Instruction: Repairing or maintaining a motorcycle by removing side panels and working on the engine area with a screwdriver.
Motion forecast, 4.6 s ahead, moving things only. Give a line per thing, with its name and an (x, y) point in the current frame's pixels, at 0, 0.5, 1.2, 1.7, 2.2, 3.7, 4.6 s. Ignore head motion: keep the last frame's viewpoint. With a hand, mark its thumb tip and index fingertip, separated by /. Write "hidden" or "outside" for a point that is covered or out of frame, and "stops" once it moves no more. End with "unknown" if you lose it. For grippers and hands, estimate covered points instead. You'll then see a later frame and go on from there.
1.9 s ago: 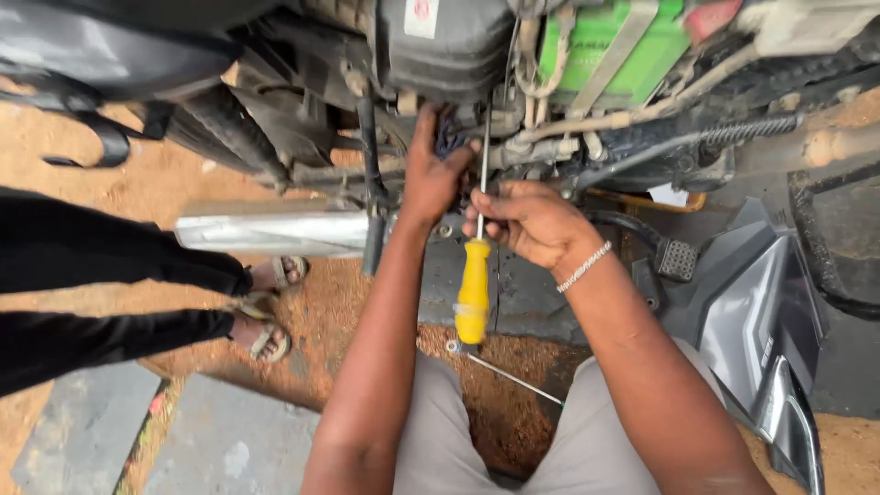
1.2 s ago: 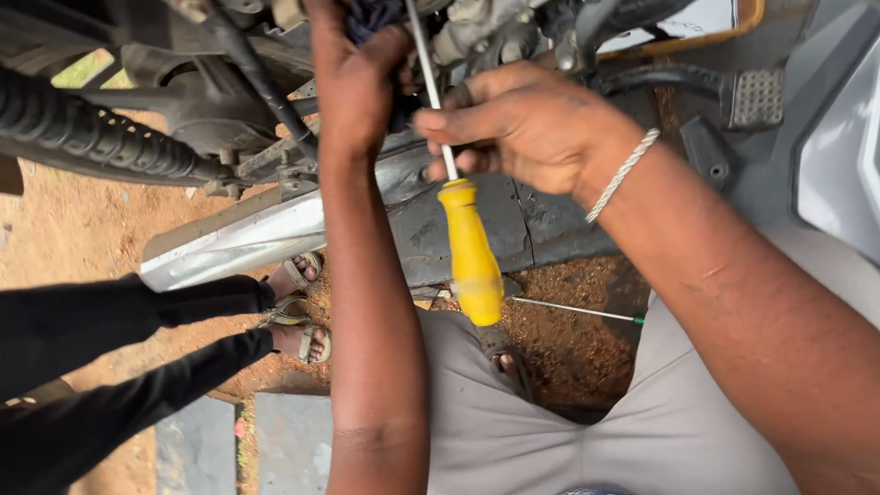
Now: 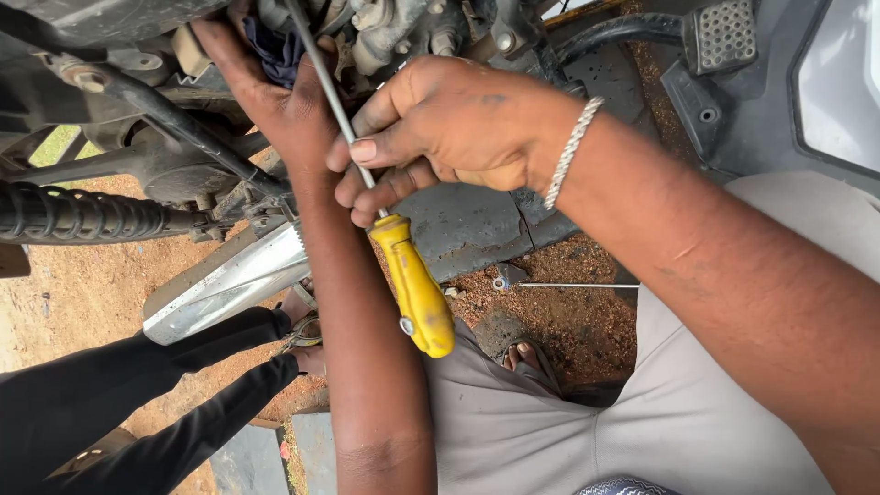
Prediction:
yellow-handled screwdriver: (390, 231) (402, 228) (310, 324) (98, 57) outside outside outside
dark blue rag: (278, 49) (292, 51) (105, 25) hidden hidden hidden hidden
left hand: (319, 53)/(205, 21) (323, 53)/(215, 10) outside unknown
right hand: (353, 145)/(341, 163) (356, 147)/(362, 158) (216, 215)/(228, 220) outside unknown

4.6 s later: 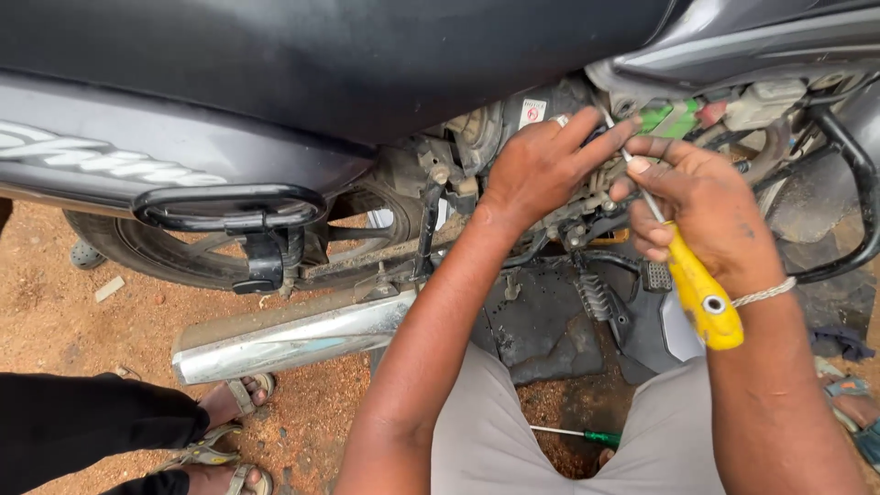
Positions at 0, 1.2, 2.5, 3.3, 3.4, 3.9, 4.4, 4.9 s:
yellow-handled screwdriver: (668, 234) (647, 227) (648, 227) (655, 254) (653, 266) (588, 334) (530, 295) (507, 260)
left hand: (587, 149)/(634, 111) (607, 125)/(627, 91) (601, 140)/(625, 83) (437, 281)/(423, 276) (437, 282)/(424, 276) (438, 276)/(426, 272) (431, 285)/(422, 279) (433, 283)/(425, 282)
right hand: (640, 161)/(626, 149) (692, 215)/(608, 211) (643, 172)/(613, 168) (645, 190)/(617, 191) (642, 200)/(607, 191) (559, 238)/(518, 242) (519, 199)/(487, 206) (504, 168)/(484, 174)

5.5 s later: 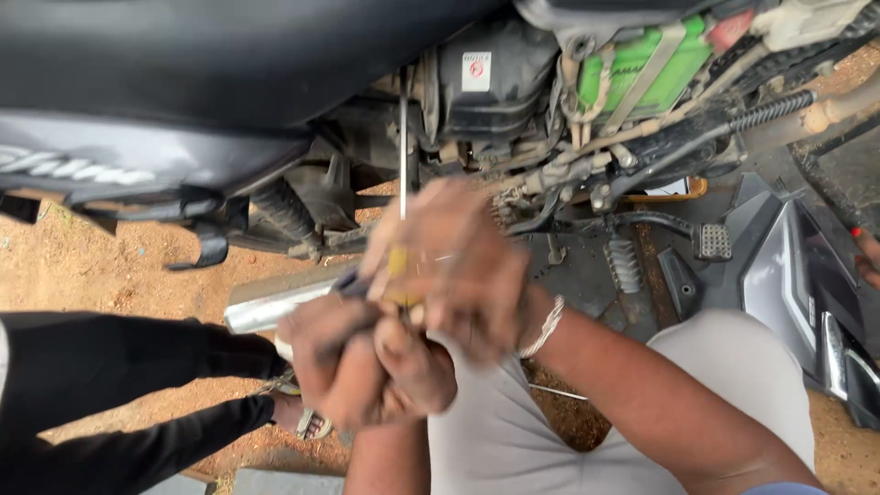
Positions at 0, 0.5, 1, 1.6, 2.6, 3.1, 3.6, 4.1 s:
yellow-handled screwdriver: (400, 256) (395, 270) (414, 218) (411, 228) (412, 228) (421, 260) (436, 270) (439, 252)
dark blue rag: (352, 286) (413, 293) (447, 296) (434, 259) hidden hidden (421, 305) hidden
left hand: (409, 318)/(413, 324) (317, 337)/(355, 328) (403, 260)/(399, 244) (444, 254)/(430, 245) (435, 262)/(423, 259) (439, 273)/(429, 259) (406, 278)/(418, 267) (426, 299)/(438, 282)
right hand: (432, 271)/(400, 243) (364, 339)/(374, 312) (408, 184)/(394, 178) (425, 162)/(390, 157) (419, 170)/(393, 166) (412, 195)/(397, 199) (424, 210)/(415, 214) (429, 184)/(419, 190)

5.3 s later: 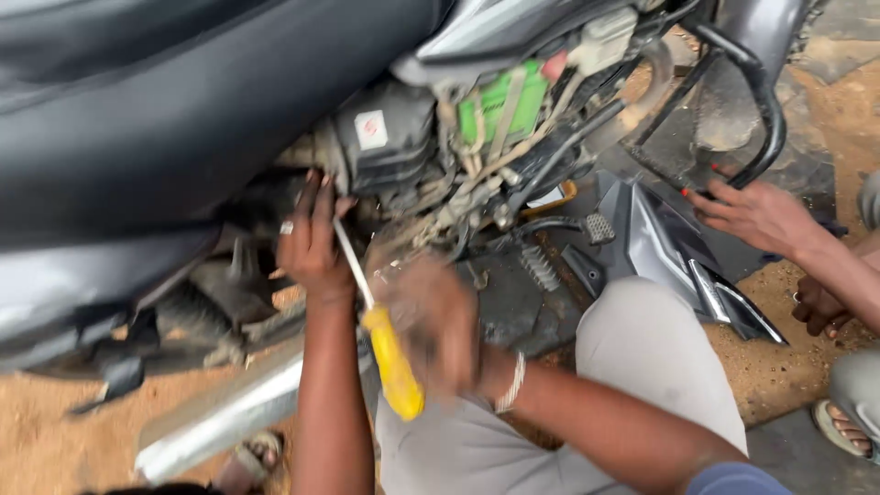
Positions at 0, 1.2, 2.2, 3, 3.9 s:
yellow-handled screwdriver: (375, 319) (361, 341) (356, 336) (368, 324) (374, 330)
left hand: (350, 195)/(331, 181) (338, 197)/(321, 173) (333, 206)/(305, 175) (328, 208)/(288, 179) (334, 217)/(288, 184)
right hand: (379, 318)/(368, 278) (403, 336)/(396, 312) (343, 299)/(337, 303) (350, 275)/(340, 279) (355, 281)/(340, 286)

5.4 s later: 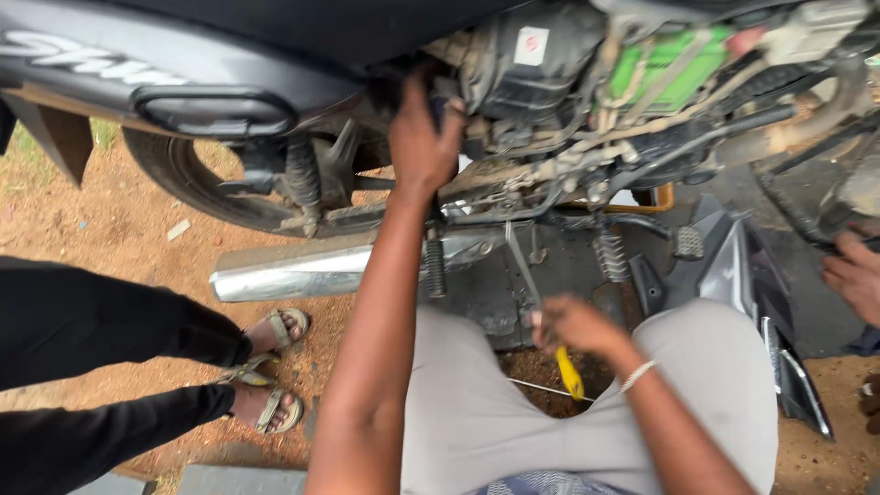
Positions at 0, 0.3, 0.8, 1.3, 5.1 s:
yellow-handled screwdriver: (555, 344) (541, 368) (548, 396) (546, 404) (563, 402)
dark blue rag: (439, 110) (467, 133) hidden hidden hidden
left hand: (463, 100)/(436, 56) (426, 34)/(433, 58) (433, 32)/(428, 75) (430, 34)/(398, 64) (450, 19)/(416, 36)
right hand: (534, 324)/(533, 326) (555, 376)/(549, 371) (535, 372)/(530, 363) (533, 369)/(528, 362) (558, 394)/(557, 396)

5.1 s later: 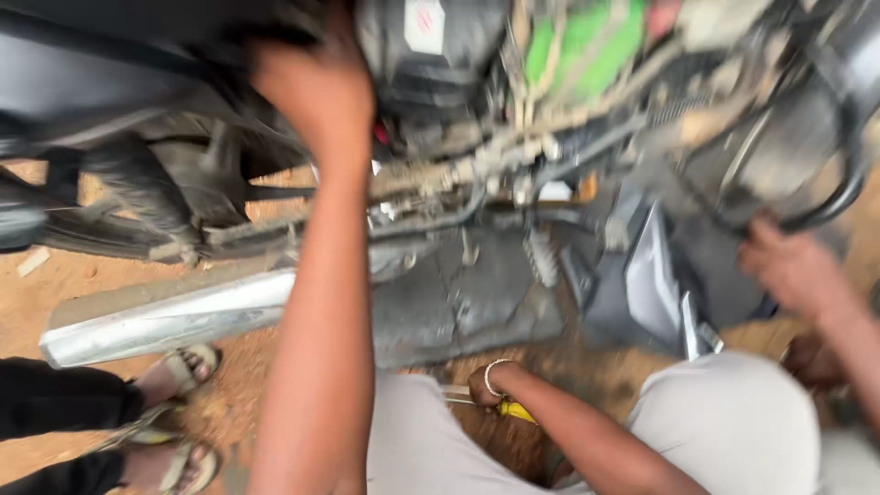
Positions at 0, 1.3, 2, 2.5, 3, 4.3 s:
yellow-handled screwdriver: (500, 404) (586, 180) (585, 185) (606, 162) (584, 182) (520, 352)
left hand: outside/(286, 17) outside outside outside outside outside/(322, 6)
right hand: (495, 398)/(494, 398) (570, 127)/(524, 110) (566, 121)/(528, 105) (582, 96)/(539, 87) (576, 90)/(533, 81) (494, 332)/(498, 329)

